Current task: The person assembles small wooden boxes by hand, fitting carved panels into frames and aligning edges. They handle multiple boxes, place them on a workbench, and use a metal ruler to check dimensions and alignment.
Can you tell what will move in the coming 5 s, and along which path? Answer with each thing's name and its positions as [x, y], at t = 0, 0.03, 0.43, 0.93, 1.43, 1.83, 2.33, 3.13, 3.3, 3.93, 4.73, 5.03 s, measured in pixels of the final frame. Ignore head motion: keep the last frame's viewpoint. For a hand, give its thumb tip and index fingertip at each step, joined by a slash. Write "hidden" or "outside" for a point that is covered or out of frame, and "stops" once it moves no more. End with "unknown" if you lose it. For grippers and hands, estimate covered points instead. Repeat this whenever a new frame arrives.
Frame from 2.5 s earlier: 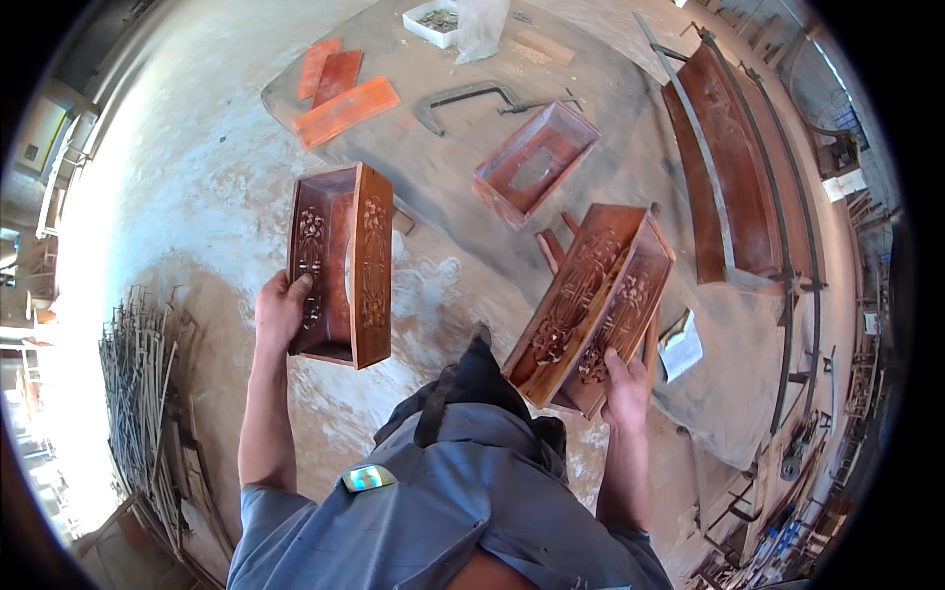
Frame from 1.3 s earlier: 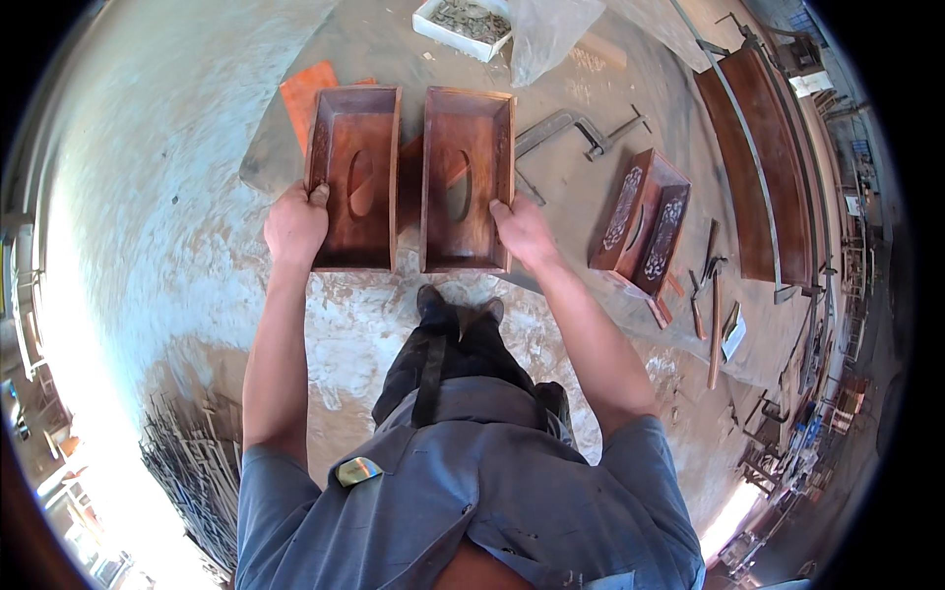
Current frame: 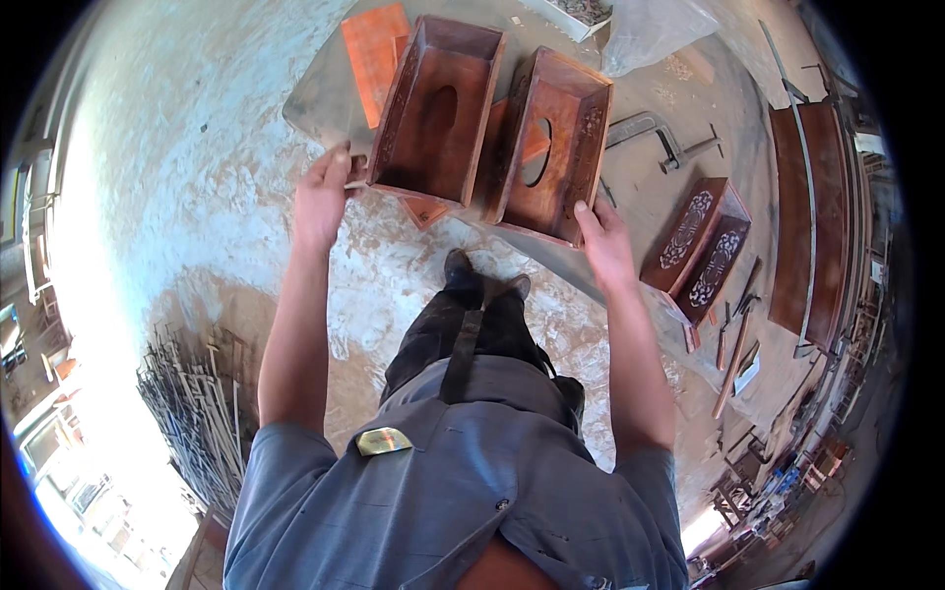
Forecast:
dark carved wooden tissue box: [437, 112] [435, 112] [441, 112] [444, 117] [445, 125] [448, 128] [446, 130] [438, 112] [436, 103] [362, 102] [332, 193] [317, 192]
left hand: [349, 156]/[353, 149] [351, 170]/[351, 160] [413, 202]/[373, 162] [412, 191]/[377, 163] [411, 197]/[387, 167] [415, 205]/[383, 174] [413, 211]/[381, 178] [445, 217]/[442, 204] [444, 202]/[437, 200] [357, 100]/[368, 83] [207, 248]/[247, 228] [207, 270]/[251, 255]
right hand: [582, 204]/[578, 200] [584, 209]/[580, 205] [524, 250]/[517, 229] [486, 244]/[489, 203] [486, 266]/[486, 210] [485, 281]/[486, 214] [486, 292]/[480, 222] [509, 313]/[510, 283] [535, 325]/[535, 302] [579, 355]/[574, 339] [572, 363]/[565, 349] [574, 366]/[567, 353]

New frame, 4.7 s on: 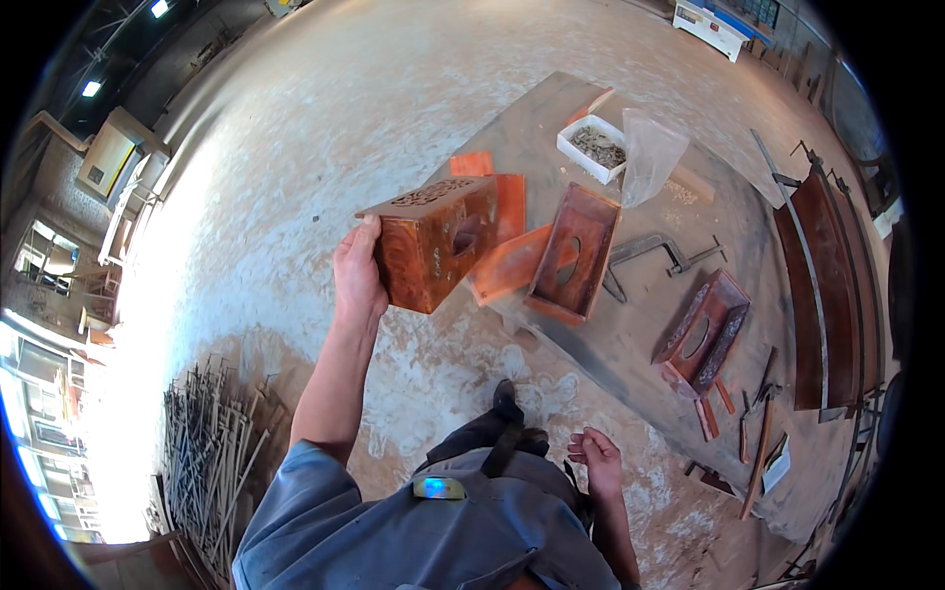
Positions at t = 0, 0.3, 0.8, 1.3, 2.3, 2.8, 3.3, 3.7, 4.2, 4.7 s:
dark carved wooden tissue box: [433, 239] [425, 232] [443, 229] [456, 240] [486, 203] [493, 216] stops
left hand: [371, 216]/[393, 219] [367, 223]/[391, 229] [376, 242]/[396, 252] [357, 269]/[381, 251] [497, 224]/[470, 228] [504, 264]/[476, 259] [502, 286]/[486, 277] [494, 280]/[497, 271] [522, 322]/[540, 300] [520, 329]/[541, 304]
right hand: [588, 439]/[583, 429] [590, 442]/[585, 433] [596, 451]/[592, 442] [597, 459]/[593, 451] [581, 457]/[580, 451] [556, 443]/[557, 439] [552, 360]/[564, 349] [541, 361]/[560, 345] stops

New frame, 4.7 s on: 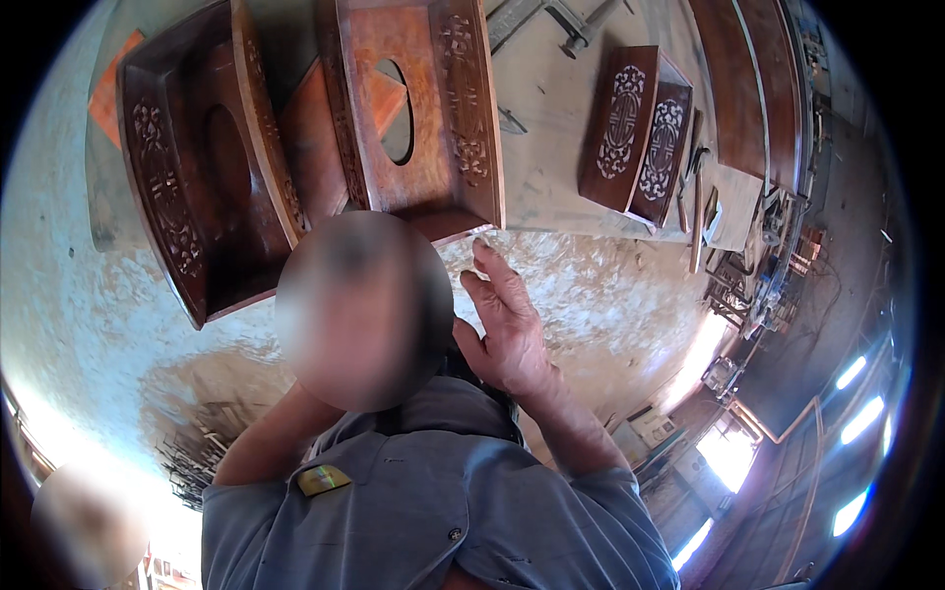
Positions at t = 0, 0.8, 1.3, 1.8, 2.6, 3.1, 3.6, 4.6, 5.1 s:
left hand: [401, 302]/[413, 260] [356, 339]/[340, 313] [356, 356]/[344, 344] [346, 359]/[341, 354] [357, 369]/[353, 364] [356, 366]/[351, 359] [357, 363]/[352, 356] stops
right hand: [456, 321]/[468, 274] [467, 328]/[469, 318] [483, 328]/[484, 318] [504, 376]/[500, 375] [511, 354]/[506, 351] [511, 355]/[504, 349] [510, 351]/[505, 344] stops

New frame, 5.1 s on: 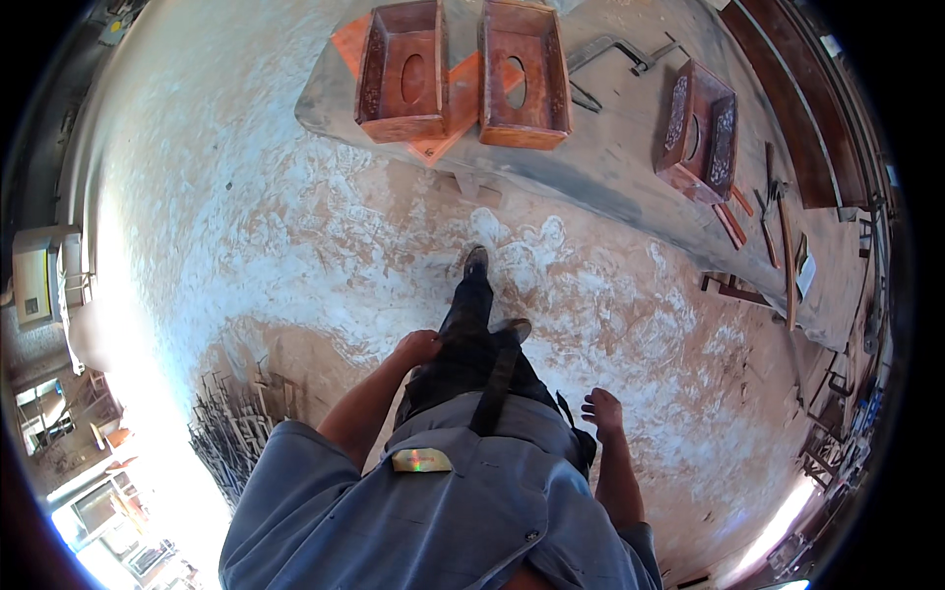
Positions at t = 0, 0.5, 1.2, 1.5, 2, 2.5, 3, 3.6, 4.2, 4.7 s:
left hand: [440, 341]/[438, 341] [439, 341]/[437, 340] [436, 337]/[434, 337] [436, 329]/[432, 329] [432, 312]/[428, 307] [444, 332]/[435, 319] [443, 343]/[431, 344] [462, 332]/[452, 330] [453, 331]/[442, 332] [453, 342]/[445, 341]
right hand: [594, 391]/[591, 390] [593, 389]/[589, 387] [590, 385]/[584, 382] [588, 377]/[583, 378] [586, 370]/[582, 371] [583, 388]/[578, 386] [584, 413]/[577, 412] [580, 426]/[574, 421] [588, 410]/[581, 406] [600, 404]/[594, 401]

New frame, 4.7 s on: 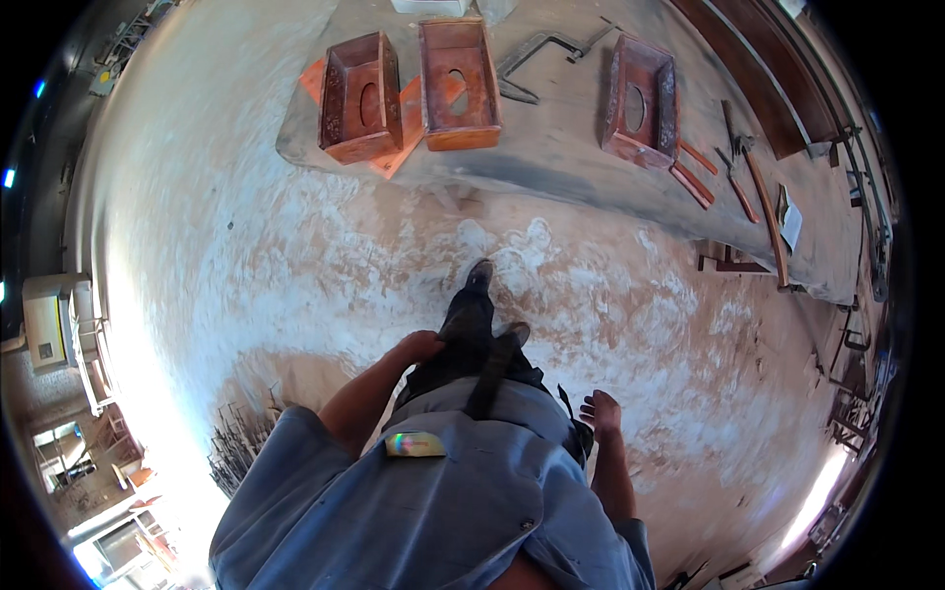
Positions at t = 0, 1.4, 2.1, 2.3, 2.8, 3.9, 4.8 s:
left hand: [443, 345]/[436, 346] [429, 340]/[424, 337] [474, 321]/[467, 304] [462, 322]/[456, 322] [447, 323]/[431, 326] [537, 286]/[531, 288] [761, 386]/[757, 385]
right hand: [597, 392]/[593, 390] [579, 410]/[572, 407] [573, 418]/[567, 416] [580, 408]/[575, 407] [576, 408]/[571, 407] [605, 477]/[605, 475] unknown

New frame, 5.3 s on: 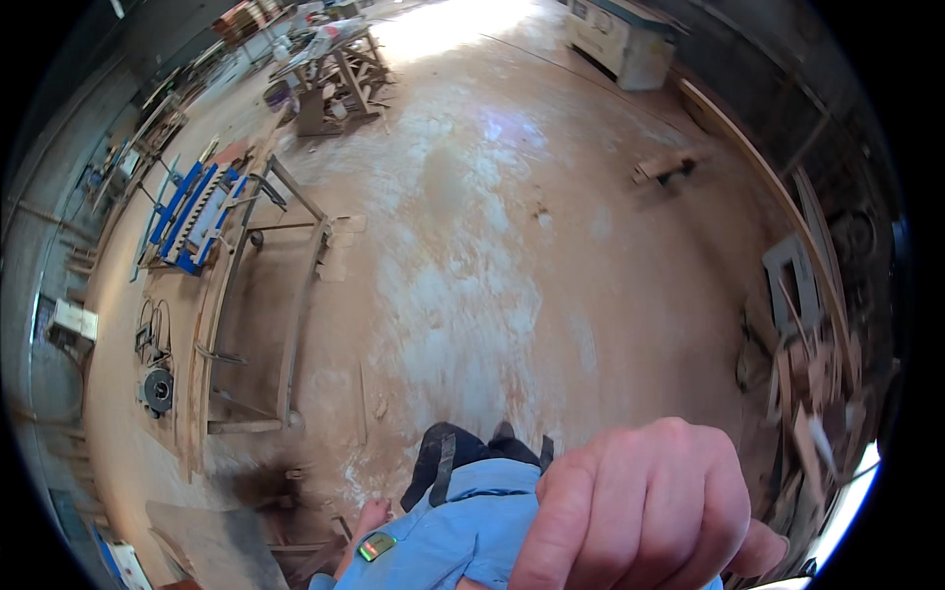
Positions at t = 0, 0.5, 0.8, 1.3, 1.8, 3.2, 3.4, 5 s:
left hand: [389, 500]/[392, 504] [383, 295]/[387, 303] [379, 174]/[378, 180] [420, 144]/[421, 151] [414, 46]/[411, 53] [391, 26]/[391, 30] [394, 24]/[394, 27] outside/[398, 0]
right hand: [801, 560]/outside outside [492, 28]/[491, 30] [513, 72]/[519, 77] [501, 59]/[500, 63] outside outside outside

